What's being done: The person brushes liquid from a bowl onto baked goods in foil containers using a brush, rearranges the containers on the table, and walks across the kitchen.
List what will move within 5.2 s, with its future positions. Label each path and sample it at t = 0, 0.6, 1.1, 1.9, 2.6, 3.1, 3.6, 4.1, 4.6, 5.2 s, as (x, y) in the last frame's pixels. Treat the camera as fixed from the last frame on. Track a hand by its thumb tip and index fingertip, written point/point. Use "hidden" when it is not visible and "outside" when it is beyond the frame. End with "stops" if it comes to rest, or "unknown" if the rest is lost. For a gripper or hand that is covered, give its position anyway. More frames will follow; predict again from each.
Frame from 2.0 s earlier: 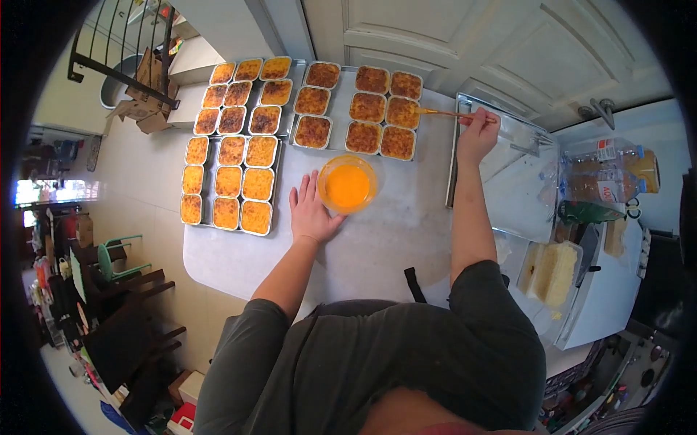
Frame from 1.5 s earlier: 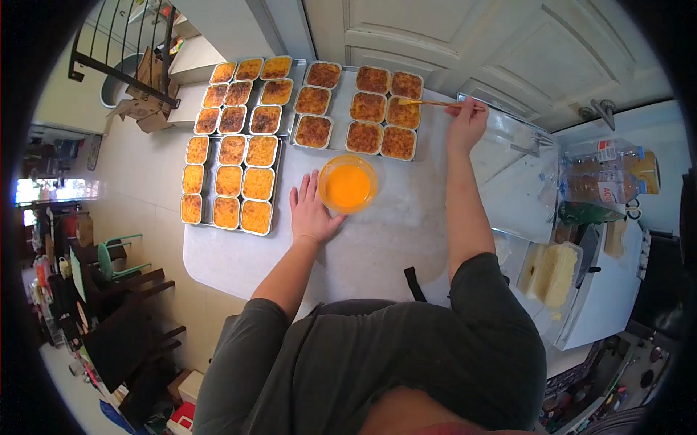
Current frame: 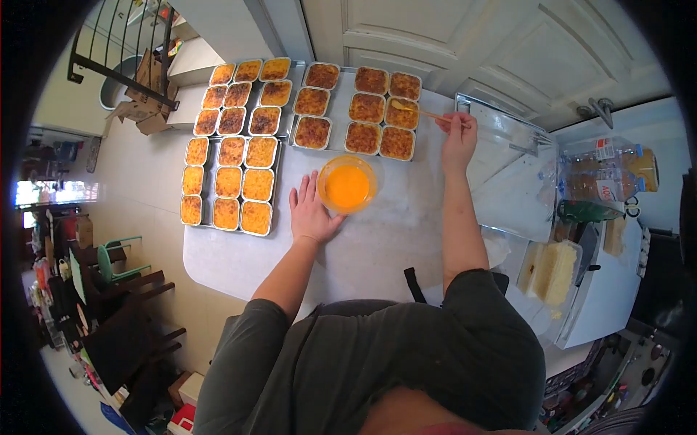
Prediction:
thin orange-handled brush: (427, 113) (423, 110) (415, 106) (413, 103) stops
right hand: (458, 116)/(457, 114) (449, 116)/(447, 113) (430, 106)/(430, 105) (424, 103)/(426, 101) (421, 102)/(423, 101) (422, 102)/(423, 100) (421, 101)/(423, 99) stops

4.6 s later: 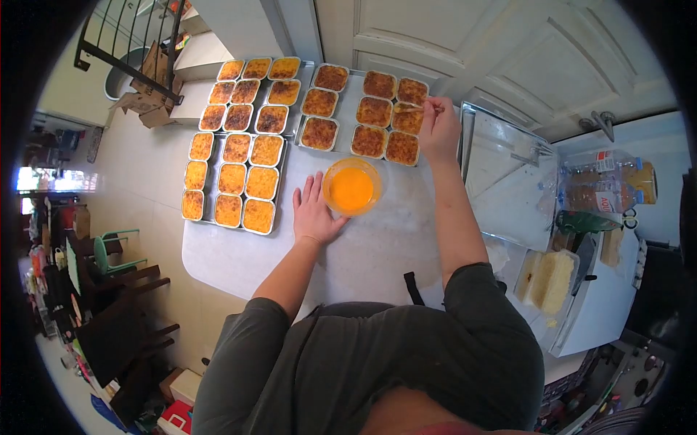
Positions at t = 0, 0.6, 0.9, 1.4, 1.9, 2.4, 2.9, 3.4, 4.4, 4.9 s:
thin orange-handled brush: (418, 110) (418, 110) (418, 109) (420, 110) (425, 109) (432, 107) (439, 113) (453, 127) (372, 196) (405, 178)
right hand: (428, 103)/(429, 102) (428, 104)/(429, 102) (427, 104)/(429, 103) (430, 106)/(431, 105) (440, 102)/(440, 101) (448, 101)/(447, 101) (459, 110)/(456, 111) (490, 131)/(486, 134) (378, 195)/(381, 186) (435, 161)/(432, 158)

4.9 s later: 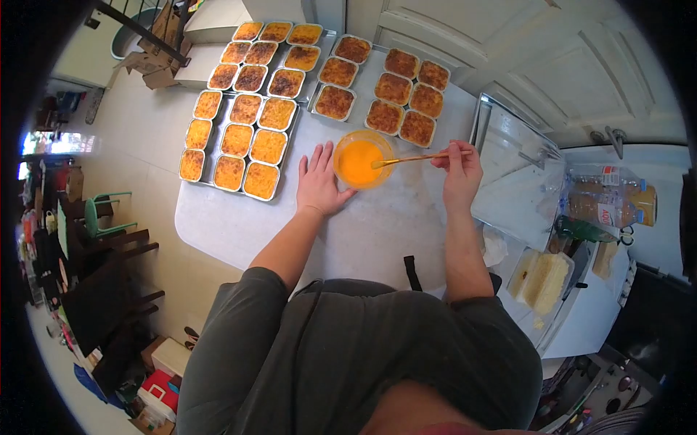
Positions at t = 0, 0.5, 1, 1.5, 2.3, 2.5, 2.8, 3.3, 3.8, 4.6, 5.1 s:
thin orange-handled brush: (420, 158) (457, 124) (462, 111) (454, 111) (460, 85) (457, 87) (467, 83) (458, 90) (474, 95) (472, 115) (476, 112)
right hand: (454, 145)/(450, 142) (494, 130)/(491, 133) (494, 119)/(492, 121) (481, 109)/(481, 112) (484, 71)/(482, 75) (483, 70)/(480, 74) (493, 71)/(491, 74) (489, 79)/(487, 84) (497, 87)/(496, 90) (501, 111)/(498, 114) (501, 104)/(499, 107)

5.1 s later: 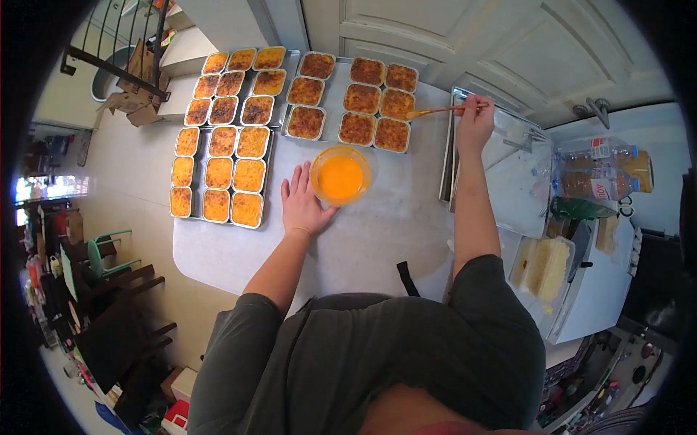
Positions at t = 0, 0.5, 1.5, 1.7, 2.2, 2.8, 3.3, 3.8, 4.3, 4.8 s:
thin orange-handled brush: (446, 109) (438, 94) (444, 97) (428, 91) (435, 93) (428, 100) (437, 100) (452, 108) (454, 113) (452, 117)
right hand: (471, 95)/(469, 99) (468, 83)/(466, 87) (474, 90)/(474, 94) (457, 82)/(457, 87) (460, 82)/(460, 88) (452, 88)/(452, 93) (465, 94)/(463, 99) (476, 102)/(475, 106) (482, 108)/(480, 112) (477, 110)/(476, 114)

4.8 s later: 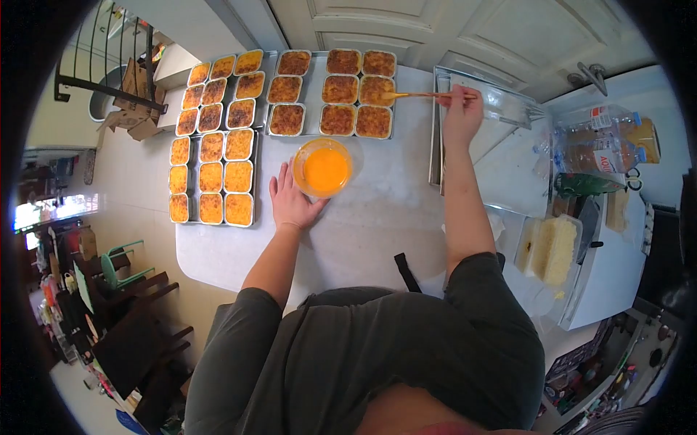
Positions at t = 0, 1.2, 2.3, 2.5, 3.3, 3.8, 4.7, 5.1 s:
thin orange-handled brush: (430, 96) (419, 85) (415, 58) (416, 65) (408, 63) (421, 62) (337, 163) (356, 154)
right hand: (456, 86)/(455, 90) (447, 71)/(446, 77) (443, 47)/(443, 51) (435, 51)/(438, 55) (434, 52)/(433, 50) (442, 51)/(442, 46) (344, 150)/(343, 140) (372, 137)/(372, 132)

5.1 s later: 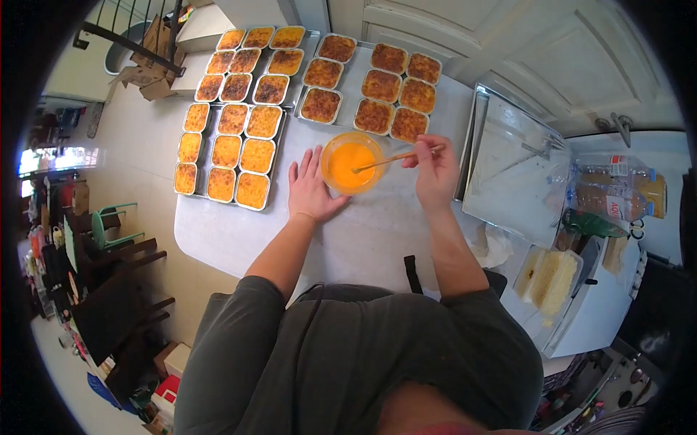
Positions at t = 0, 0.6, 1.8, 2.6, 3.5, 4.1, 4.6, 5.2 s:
thin orange-handled brush: (396, 158) (461, 101) (409, 150) (418, 145) (422, 142) (422, 138) (417, 147) (377, 155)
right hand: (417, 145)/(416, 139) (504, 110)/(499, 113) (438, 129)/(434, 127) (457, 128)/(452, 127) (461, 137)/(457, 118) (476, 139)/(470, 119) (463, 137)/(457, 123) (382, 157)/(371, 134)

